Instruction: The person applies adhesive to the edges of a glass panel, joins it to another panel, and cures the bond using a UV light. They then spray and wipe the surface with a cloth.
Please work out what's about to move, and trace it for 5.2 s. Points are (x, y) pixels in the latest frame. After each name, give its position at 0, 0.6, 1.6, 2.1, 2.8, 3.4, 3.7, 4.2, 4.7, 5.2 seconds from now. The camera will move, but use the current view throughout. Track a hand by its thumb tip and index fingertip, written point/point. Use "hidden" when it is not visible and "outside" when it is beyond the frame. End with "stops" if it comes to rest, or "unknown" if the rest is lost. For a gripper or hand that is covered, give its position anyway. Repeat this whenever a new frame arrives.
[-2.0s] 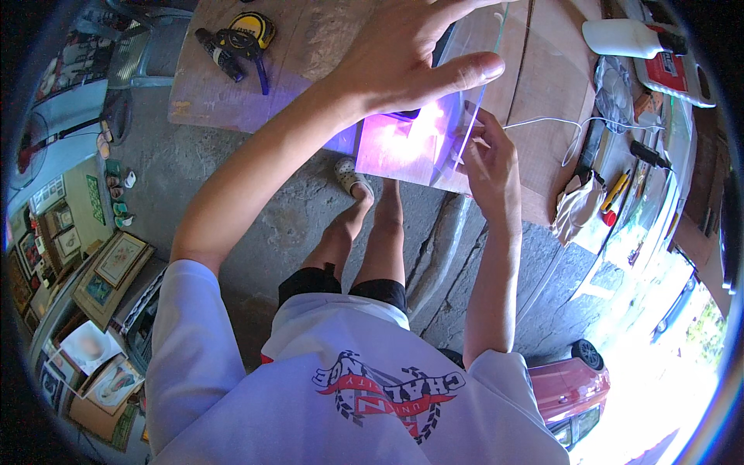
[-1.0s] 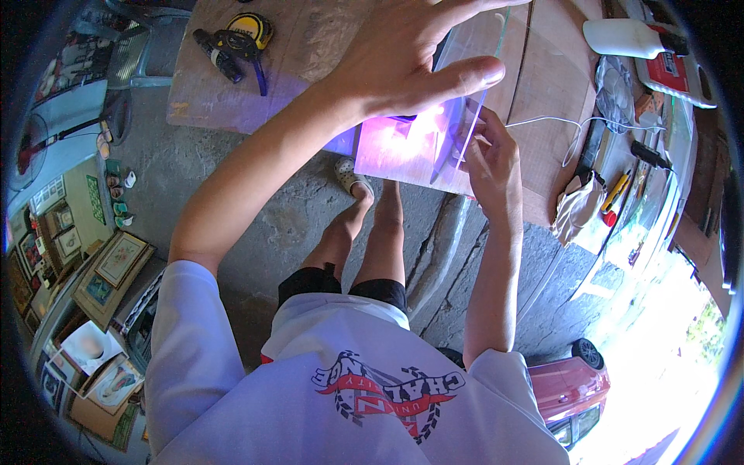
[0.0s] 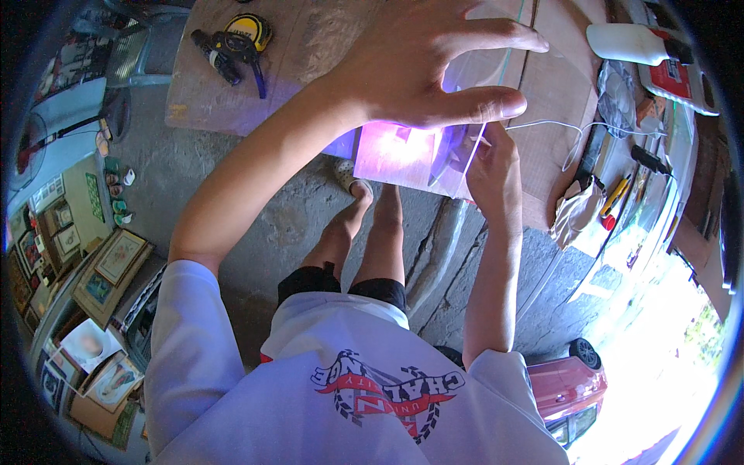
white UV lamp: (444, 151) (444, 148) (445, 151) (446, 137) (480, 45) (478, 20) (482, 22) (490, 31) (500, 29) (507, 29)
left hand: (512, 107)/(528, 37) (502, 100)/(529, 12) (505, 103)/(529, 16) (508, 112)/(522, 22) (495, 111)/(518, 24) (479, 123)/(502, 32) (483, 133)/(511, 54) (501, 159)/(538, 91) (509, 188)/(558, 105) (514, 207)/(568, 116)
right hand: (449, 129)/(463, 103) (452, 129)/(465, 104) (452, 127)/(462, 103) (455, 117)/(465, 95) (493, 27)/(493, 26) (486, 4)/(491, 6) (489, 10)/(492, 9) (498, 23)/(501, 16) (507, 13)/(501, 18) (507, 24)/(507, 22)

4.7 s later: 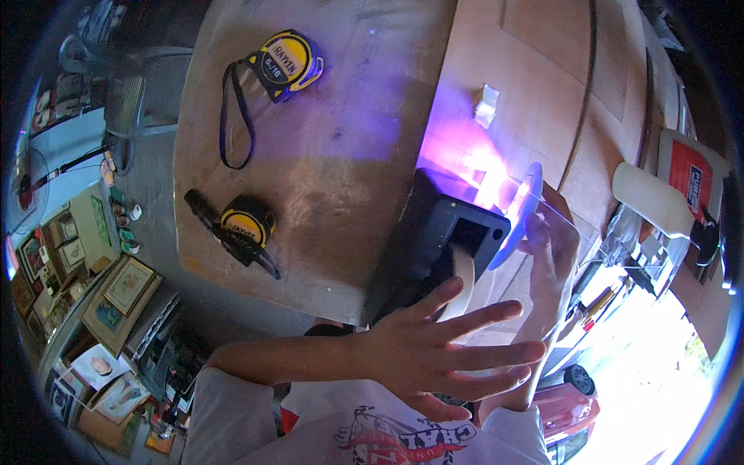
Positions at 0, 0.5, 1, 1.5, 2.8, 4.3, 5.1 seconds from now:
white UV lamp: (520, 215) (527, 208) (505, 206) (487, 215) (441, 308) stops
left hand: (463, 419)/(521, 377) (465, 423)/(525, 383) (459, 408)/(511, 357) (444, 398)/(501, 320) (466, 394)/(534, 316) (466, 399)/(534, 323) (474, 411)/(543, 330)
right hand: (533, 211)/(526, 182) (530, 215)/(531, 185) (511, 207)/(523, 176) (493, 212)/(508, 185) (441, 310)/(464, 277) stops

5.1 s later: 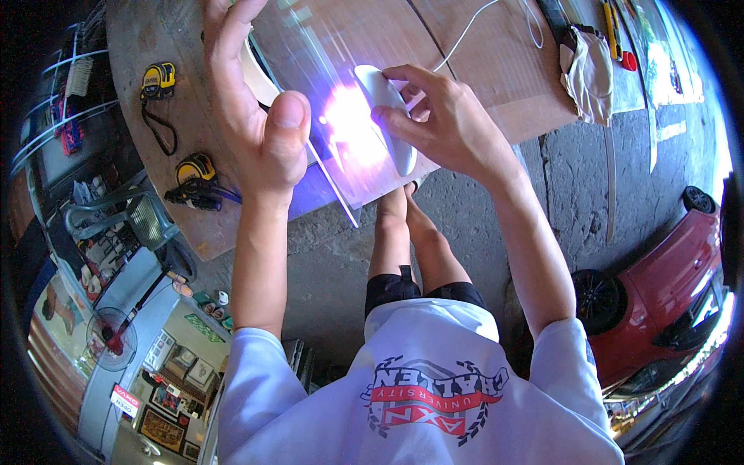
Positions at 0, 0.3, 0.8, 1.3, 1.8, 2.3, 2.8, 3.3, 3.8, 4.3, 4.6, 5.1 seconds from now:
white UV lamp: (386, 117) (377, 102) (363, 74) (346, 45) (327, 8) outside outside outside (331, 21) (351, 50) (368, 81) (390, 121)
left hand: (308, 96)/outside (296, 106)/outside (311, 135)/outside (324, 160)/(263, 12) (341, 164)/(262, 21) (337, 178)/(291, 37) (338, 168)/(267, 31) (331, 172)/(258, 28) (334, 165)/(256, 14) (317, 156)/(246, 9) (309, 146)/(238, 3) (302, 135)/outside
right hand: (376, 110)/(383, 75) (367, 94)/(374, 60) (350, 66)/(358, 36) (333, 37)/(343, 13) outside outside outside outside (316, 9)/outside (338, 41)/(348, 16) (362, 77)/(366, 44) (387, 123)/(394, 85)

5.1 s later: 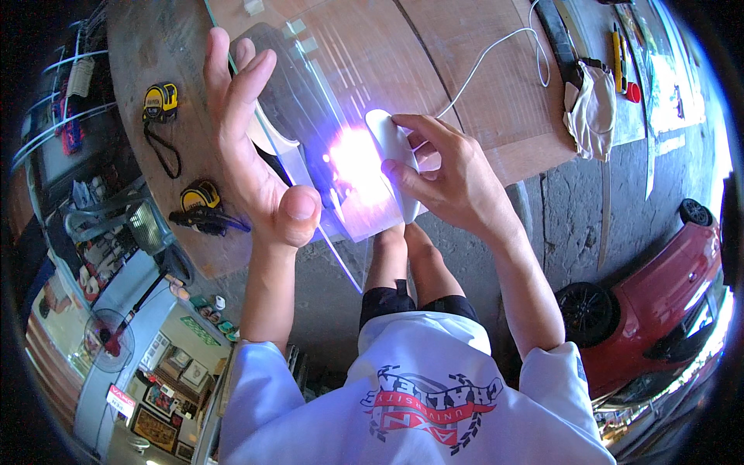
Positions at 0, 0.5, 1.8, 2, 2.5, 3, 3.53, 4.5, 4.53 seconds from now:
white UV lamp: (393, 163) (393, 165) (392, 162) (392, 163) (402, 156) (415, 154) stops
black tape dispenser: (277, 130) (277, 130) (277, 130) (277, 130) (292, 116) (306, 108) (303, 114) (231, 155) (230, 155)
left hand: (315, 217)/(249, 48) (313, 224)/(242, 51) (335, 256)/(232, 64) (294, 264)/(201, 113) (360, 196)/(303, 183) (364, 188)/(315, 178) (362, 194)/(313, 185) (296, 203)/(254, 206) (295, 202)/(253, 204)
right hand: (390, 166)/(398, 123) (389, 167)/(397, 125) (387, 161)/(393, 119) (388, 161)/(393, 119) (399, 156)/(400, 116) (414, 149)/(408, 112) stops

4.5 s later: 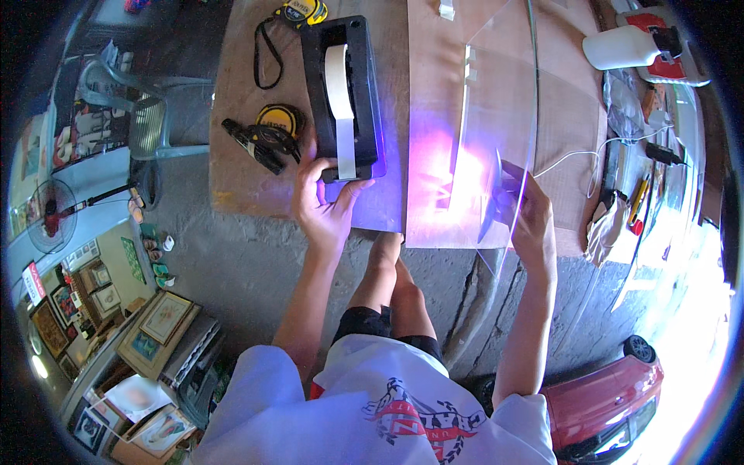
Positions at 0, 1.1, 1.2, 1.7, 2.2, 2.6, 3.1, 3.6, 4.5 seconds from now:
white UV lamp: (492, 195) (500, 108) (499, 95) (491, 79) (533, 109) (556, 168) (550, 202) (558, 196) (522, 139)
left hand: (367, 178)/(333, 156) (327, 286)/(325, 284) (322, 291)/(320, 290) (336, 255)/(337, 256) (554, 432)/(554, 403) (582, 210)/(552, 164) (574, 240)/(549, 197) (553, 215)/(530, 202) (534, 161)/(499, 150)
right hand: (496, 191)/(501, 162) (507, 98)/(511, 87) (504, 85)/(507, 75) (492, 68)/(498, 64) (543, 97)/(526, 79) (576, 152)/(555, 115) (567, 181)/(547, 147) (559, 181)/(538, 174) (518, 94)/(517, 92)

